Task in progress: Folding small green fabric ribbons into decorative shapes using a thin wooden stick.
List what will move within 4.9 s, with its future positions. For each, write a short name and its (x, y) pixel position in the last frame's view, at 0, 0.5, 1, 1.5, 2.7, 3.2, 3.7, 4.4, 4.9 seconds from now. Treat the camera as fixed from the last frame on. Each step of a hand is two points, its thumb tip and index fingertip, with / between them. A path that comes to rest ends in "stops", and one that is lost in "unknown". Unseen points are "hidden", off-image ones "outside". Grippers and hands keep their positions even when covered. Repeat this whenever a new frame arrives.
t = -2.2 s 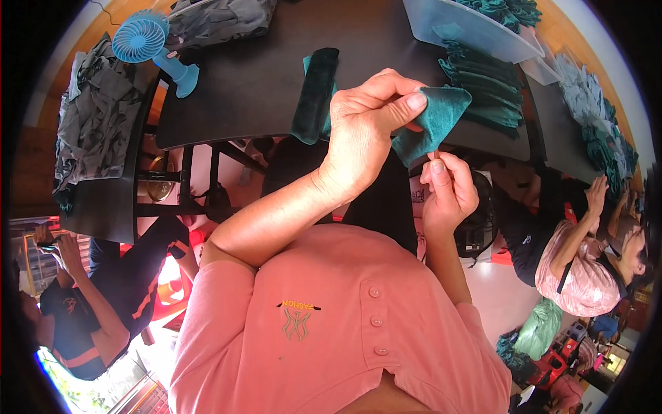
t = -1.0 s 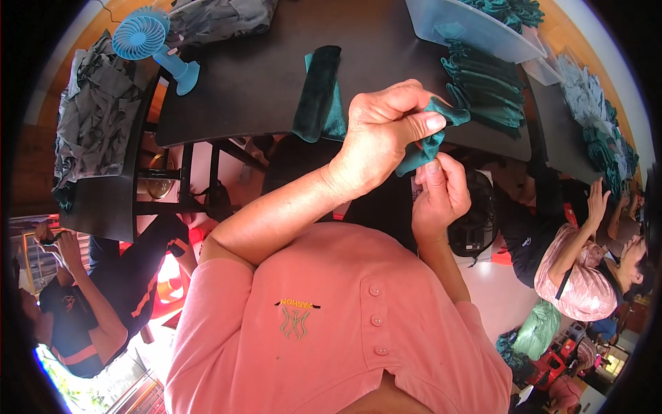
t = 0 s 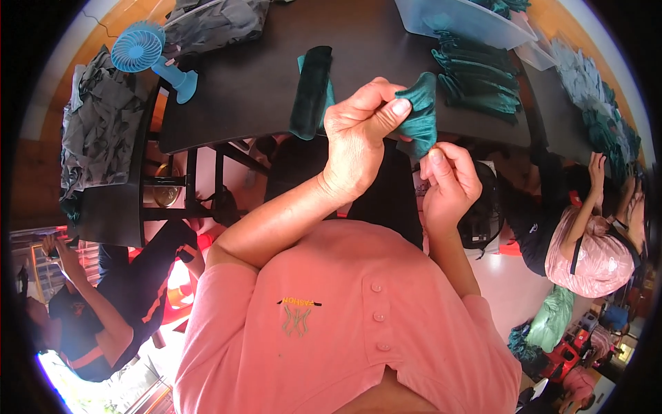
green velvet ribbon: (421, 116) (432, 118) (424, 137) (409, 146) (415, 148) (408, 144) (407, 162) (408, 156) (411, 144)
left hand: (407, 102)/(414, 100) (401, 108)/(400, 74) (403, 101)/(419, 96) (401, 109)/(412, 105) (409, 121)/(422, 121) (414, 117)/(414, 111) (430, 142)/(423, 146) (418, 141)/(407, 146) (419, 119)/(417, 109)
right hand: (434, 152)/(432, 150) (447, 152)/(449, 147) (439, 160)/(438, 155) (426, 165)/(425, 162) (430, 165)/(434, 162) (423, 165)/(424, 162) (418, 173)/(418, 171) (427, 168)/(423, 172) (425, 167)/(423, 166)

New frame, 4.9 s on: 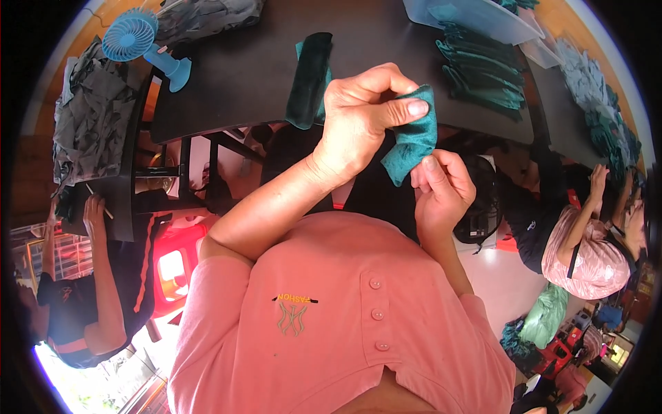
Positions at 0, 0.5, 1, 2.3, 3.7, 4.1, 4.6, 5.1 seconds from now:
green velvet ribbon: (414, 137) (411, 102) (424, 120) (449, 132) (444, 150) (411, 147) (434, 138) (433, 139)
thin wooden stick: hidden (463, 161) (471, 60) (479, 60) (484, 89) (472, 108) (478, 102) (473, 104)
left hand: (424, 111)/(422, 100) (396, 77)/(395, 69) (435, 95)/(435, 82) (449, 96)/(452, 89) (436, 134)/(435, 130) (424, 124)/(424, 119) (404, 108)/(407, 101) (408, 109)/(410, 108)
right hand: (427, 161)/(425, 160) (453, 173)/(454, 174) (454, 85)/(457, 74) (471, 102)/(471, 53) (456, 127)/(456, 75) (437, 126)/(436, 108) (434, 112)/(432, 103) (434, 110)/(431, 103)

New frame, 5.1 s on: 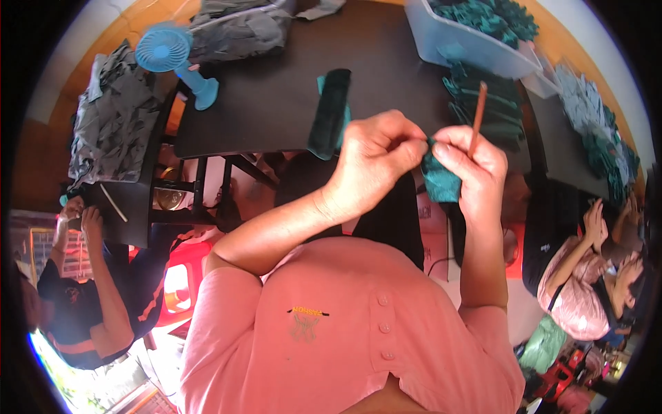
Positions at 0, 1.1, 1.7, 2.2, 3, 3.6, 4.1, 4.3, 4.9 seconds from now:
green velvet ribbon: (439, 174) (401, 172) (422, 184) (443, 191) (448, 195) (443, 195) (439, 199) (440, 197) (427, 185)
thin wooden stick: (474, 143) (435, 144) (449, 145) (487, 166) (489, 173) (485, 174) (481, 175) (481, 176) (469, 178)
left hand: (418, 147)/(419, 147) (380, 153)/(382, 156) (402, 154)/(399, 156) (427, 163)/(430, 163) (428, 172)/(428, 174) (422, 166)/(423, 167) (420, 172)/(423, 175) (418, 170)/(422, 172) (434, 169)/(435, 162)
right hand: (440, 148)/(438, 142) (398, 154)/(399, 153) (420, 161)/(423, 163) (446, 170)/(448, 165) (448, 171)/(448, 165) (448, 175)/(449, 171) (445, 182)/(446, 181) (447, 183)/(448, 182) (437, 181)/(443, 175)

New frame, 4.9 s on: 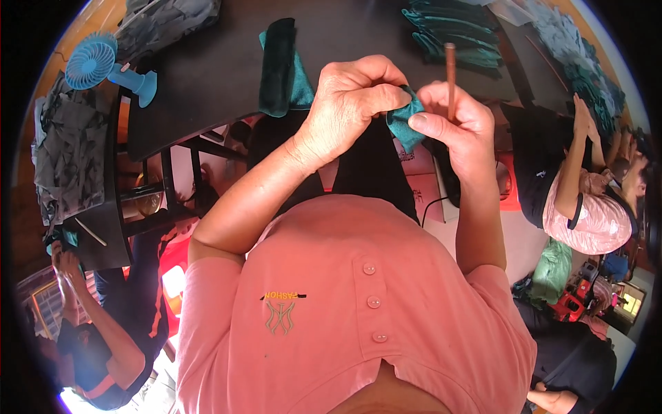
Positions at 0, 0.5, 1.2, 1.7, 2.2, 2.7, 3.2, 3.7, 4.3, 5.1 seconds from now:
green velvet ribbon: (403, 120) (417, 111) (457, 97) (475, 25) (444, 20) hidden hidden hidden hidden hidden
thin wooden stick: (451, 106) (490, 85) (535, 82) (530, 34) (470, 16) (404, 89) (329, 118) (341, 92) (370, 133) (391, 135)
green velvet ribbon: (276, 66) (276, 66) (276, 66) (276, 66) (276, 66) (283, 63) (271, 64) (290, 76) (301, 80) (344, 68)
left hand: (407, 101)/(408, 93) (412, 96)/(414, 90) (403, 97)/(407, 109) (441, 21)/(432, 20) (418, 26)/(408, 23) (280, 67)/(265, 68) (271, 65)/(269, 64) (292, 78)/(290, 75) (303, 79)/(301, 77) (332, 84)/(322, 60)
right hand: (414, 114)/(420, 107) (437, 92)/(448, 72) (507, 63)/(507, 64) (515, 31)/(516, 32) (468, 24)/(483, 26) (408, 98)/(397, 108) (317, 104)/(317, 115) (326, 71)/(321, 81) (356, 122)/(357, 135) (369, 90)/(356, 92)

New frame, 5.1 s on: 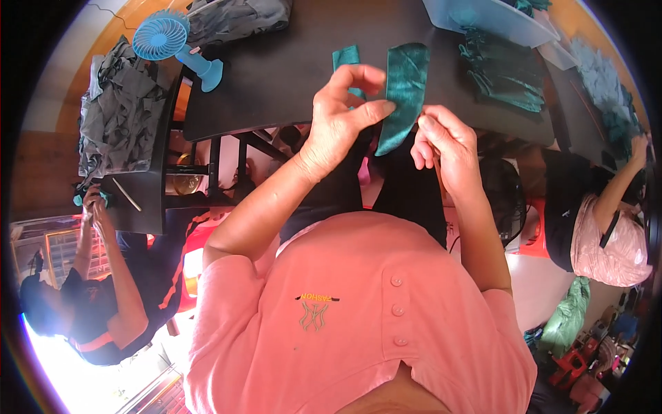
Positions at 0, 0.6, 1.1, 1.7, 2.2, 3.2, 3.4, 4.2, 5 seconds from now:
thin wooden stick: (437, 164) hidden hidden hidden (448, 141) (455, 150) stops
green velvet ribbon: (404, 95) (429, 90) (443, 94) (433, 104) (433, 108) (434, 133) (433, 136) (436, 136) (438, 134)
left hand: (391, 108)/(385, 85) (447, 96)/(443, 79) (462, 111)/(439, 108) (460, 129)/(451, 122) (425, 87)/(423, 86) (418, 98)/(430, 94) (418, 103)/(429, 98) (418, 105)/(425, 97) (428, 106)/(438, 91)
right hand: (423, 119)/(411, 119) (440, 140)/(434, 132) (445, 149)/(439, 140) (440, 152)/(437, 153) (450, 151)/(445, 145) (455, 159)/(453, 159) (453, 162)/(450, 161) (458, 161)/(456, 164) (460, 161)/(455, 163)

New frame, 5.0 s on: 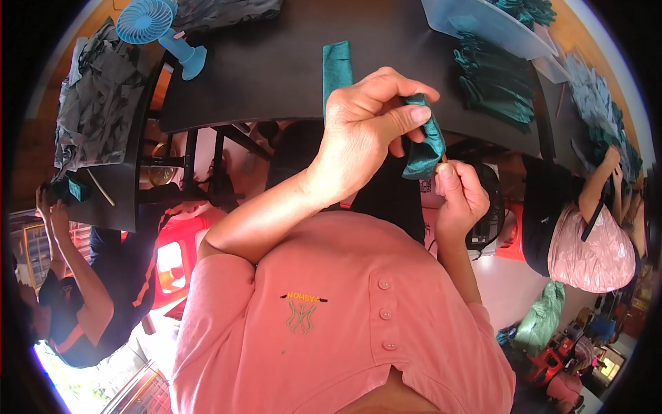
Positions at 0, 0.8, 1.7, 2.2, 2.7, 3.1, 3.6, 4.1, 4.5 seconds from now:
green velvet ribbon: (428, 141) (415, 157) (439, 160) (438, 145) (438, 161) (430, 161) (426, 161) (445, 153) (466, 155)
left hand: (422, 111)/(433, 97) (420, 122)/(423, 129) (436, 156)/(431, 162) (423, 141)/(426, 132) (411, 139)/(416, 144) (410, 138)/(410, 145) (398, 137)/(404, 140) (421, 128)/(445, 123) (444, 140)/(463, 142)
right hand: (446, 167)/(440, 169) (433, 177)/(422, 180) (453, 172)/(442, 179) (454, 167)/(445, 173) (452, 177)/(443, 181) (446, 178)/(439, 191) (445, 173)/(435, 182) (457, 176)/(445, 183) (450, 181)/(440, 187)

